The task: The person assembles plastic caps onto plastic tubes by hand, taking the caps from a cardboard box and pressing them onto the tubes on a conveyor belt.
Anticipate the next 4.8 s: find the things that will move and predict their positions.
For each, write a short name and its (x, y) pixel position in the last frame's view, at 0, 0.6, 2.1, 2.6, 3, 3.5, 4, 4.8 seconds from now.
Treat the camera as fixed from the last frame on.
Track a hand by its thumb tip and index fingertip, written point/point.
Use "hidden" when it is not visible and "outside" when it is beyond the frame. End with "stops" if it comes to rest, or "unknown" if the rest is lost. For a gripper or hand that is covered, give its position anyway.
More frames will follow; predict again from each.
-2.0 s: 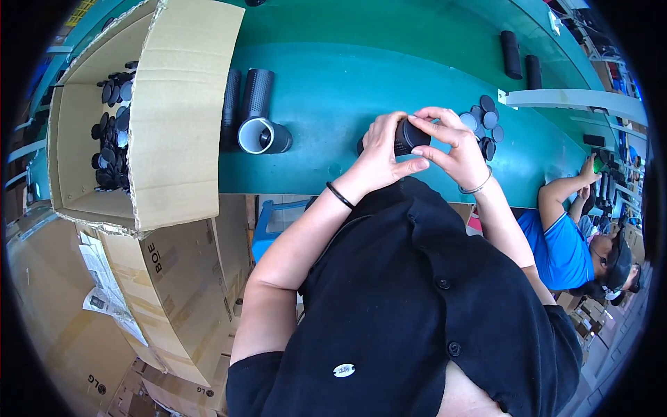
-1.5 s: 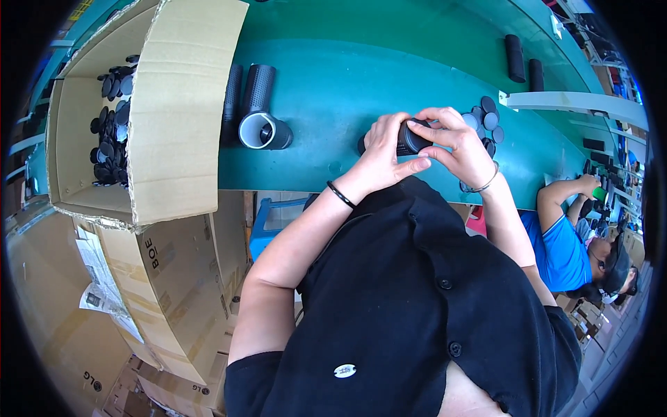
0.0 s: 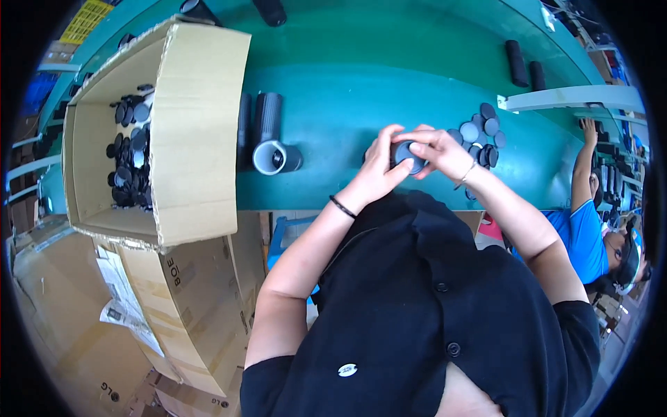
black plastic tube: (392, 156) (393, 161) (528, 67) stops
black plastic tube: (269, 9) (269, 9) (414, 146) (408, 149) (406, 147) (406, 144) (401, 147) (399, 149)
round black plastic cap: hidden hidden (425, 141) (416, 123) (426, 119) (411, 139) (411, 142) (415, 143)
right hand: (412, 149)/(397, 140) (412, 148)/(396, 150) (430, 155)/(429, 129) (419, 124)/(412, 113) (431, 121)/(425, 100) (415, 159)/(408, 123) (416, 164)/(403, 132) (420, 161)/(407, 133)

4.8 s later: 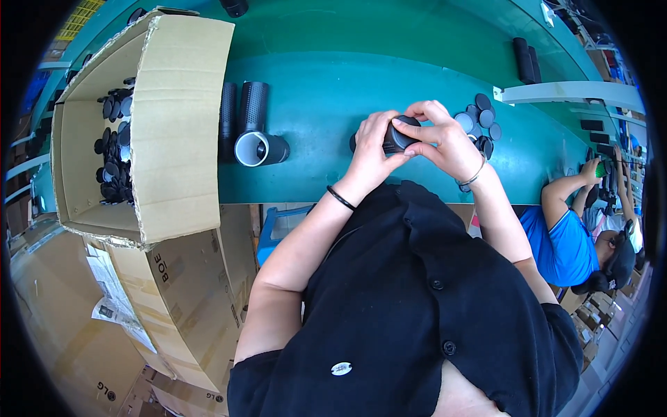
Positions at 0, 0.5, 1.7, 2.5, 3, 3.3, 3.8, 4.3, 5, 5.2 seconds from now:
black plastic tube: (386, 139) (381, 137) (370, 140) (374, 121) (408, 46) (464, 14) (488, 37) stops
black plastic tube: (233, 5) (233, 5) (233, 5) (233, 5) (233, 5) outside outside (397, 108) (402, 119) (400, 118)
round black plastic cap: (405, 131) (407, 131) (402, 132) (385, 131) (429, 96) hidden hidden hidden hidden hidden
left hand: (410, 152)/(398, 115) (411, 154)/(397, 115) (411, 153)/(394, 115) (399, 155)/(380, 108) (405, 87)/(376, 52) outside (362, 15)/outside (385, 125)/(362, 93) (386, 131)/(367, 100) (384, 131)/(365, 101)
right hand: (411, 151)/(396, 121) (411, 155)/(398, 122) (407, 156)/(394, 125) (391, 135)/(377, 122) (427, 87)/(409, 86) (458, 58)/(454, 41) (463, 139)/(456, 118) (460, 135)/(456, 111) (446, 159)/(448, 143) (451, 154)/(452, 133)

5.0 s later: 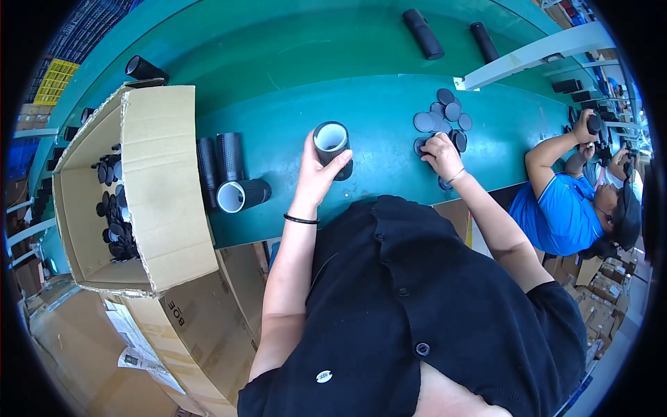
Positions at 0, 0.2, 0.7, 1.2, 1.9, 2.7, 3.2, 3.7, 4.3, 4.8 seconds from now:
black plastic tube: (333, 149) (332, 149) (334, 149) (342, 156) (355, 167) (350, 159) (349, 159) (350, 158) stops
round black plastic cap: hidden (427, 149) (413, 152) (401, 136) (374, 138) (366, 148) (364, 148) (367, 147) (367, 146) (365, 152)
right hand: (425, 162)/(422, 147) (428, 156)/(423, 136) (418, 165)/(407, 139) (427, 132)/(388, 114) (395, 120)/(374, 111) (372, 166)/(357, 138) (368, 167)/(355, 138) (369, 167)/(358, 139) (370, 166)/(357, 137) (376, 169)/(355, 150)

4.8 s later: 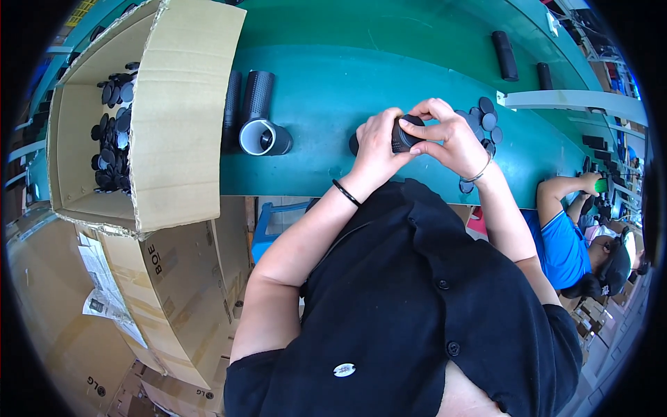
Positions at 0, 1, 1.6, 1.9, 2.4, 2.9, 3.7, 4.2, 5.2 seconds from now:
black plastic tube: (389, 137) (392, 135) (386, 137) (382, 134) (385, 147) (393, 130) (485, 40) stops
black plastic tube: outside outside outside outside outside outside outside (412, 110) (423, 134)
round black plastic cap: (411, 130) (416, 128) (406, 131) (395, 132) (402, 152) (414, 127) hidden hidden hidden
round black plastic cap: hidden hidden hidden hidden hidden hidden hidden (452, 114) (417, 129)
left hand: (417, 151)/(402, 116) (418, 150)/(406, 114) (418, 156)/(402, 117) (400, 145)/(387, 112) (406, 161)/(394, 110) (426, 141)/(402, 93) outside (396, 134)/(381, 98) (421, 155)/(410, 114)
right hand: (416, 151)/(402, 125) (416, 148)/(406, 117) (409, 156)/(400, 125) (408, 138)/(394, 112) (400, 138)/(384, 128) (413, 120)/(400, 106) (469, 114)/(463, 93) (449, 129)/(445, 106) (413, 144)/(415, 112)

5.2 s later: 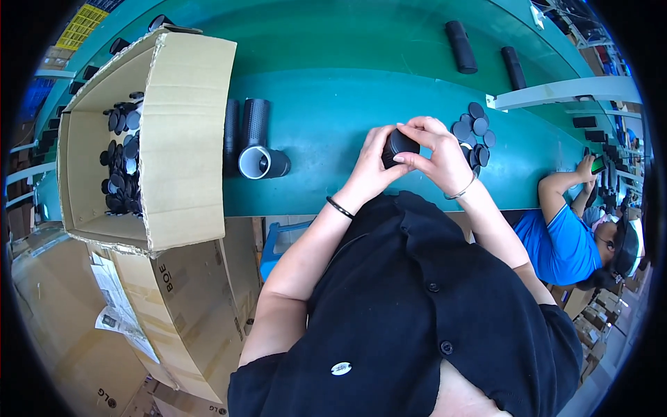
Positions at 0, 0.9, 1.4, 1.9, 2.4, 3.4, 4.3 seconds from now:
black plastic tube: (393, 150) (387, 156) (386, 157) (385, 154) (383, 154) (381, 146) (454, 28)
left hand: (412, 167)/(398, 128) (415, 170)/(404, 133) (414, 174)/(407, 135) (415, 171)/(406, 133) (415, 167)/(405, 132) (410, 164)/(390, 117) (272, 167)/(232, 172)
right hand: (401, 157)/(400, 126) (406, 164)/(406, 133) (412, 169)/(409, 137) (412, 168)/(412, 136) (408, 169)/(406, 135) (399, 145)/(387, 139) (440, 111)/(434, 106)

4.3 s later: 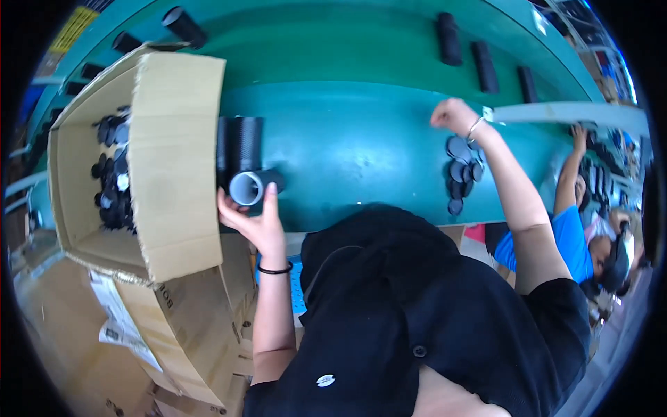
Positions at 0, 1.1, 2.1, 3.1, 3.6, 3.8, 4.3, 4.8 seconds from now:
black plastic tube: (256, 186) (377, 173) (370, 165) (384, 171) (385, 173) stops
round black plastic cap: hidden (427, 161) (411, 153) (396, 164) (397, 168) (397, 166) (400, 168) (400, 171)
left hand: (268, 186)/(227, 192) (393, 191)/(381, 150) (389, 183)/(374, 144) (405, 187)/(388, 146) (400, 183)/(389, 149) (405, 186)/(390, 151) stops
right hand: (439, 126)/(433, 120) (449, 168)/(418, 138) (412, 174)/(405, 134) (396, 187)/(388, 154) (391, 189)/(387, 157) (391, 188)/(387, 158) (401, 189)/(394, 156) (403, 192)/(391, 164)

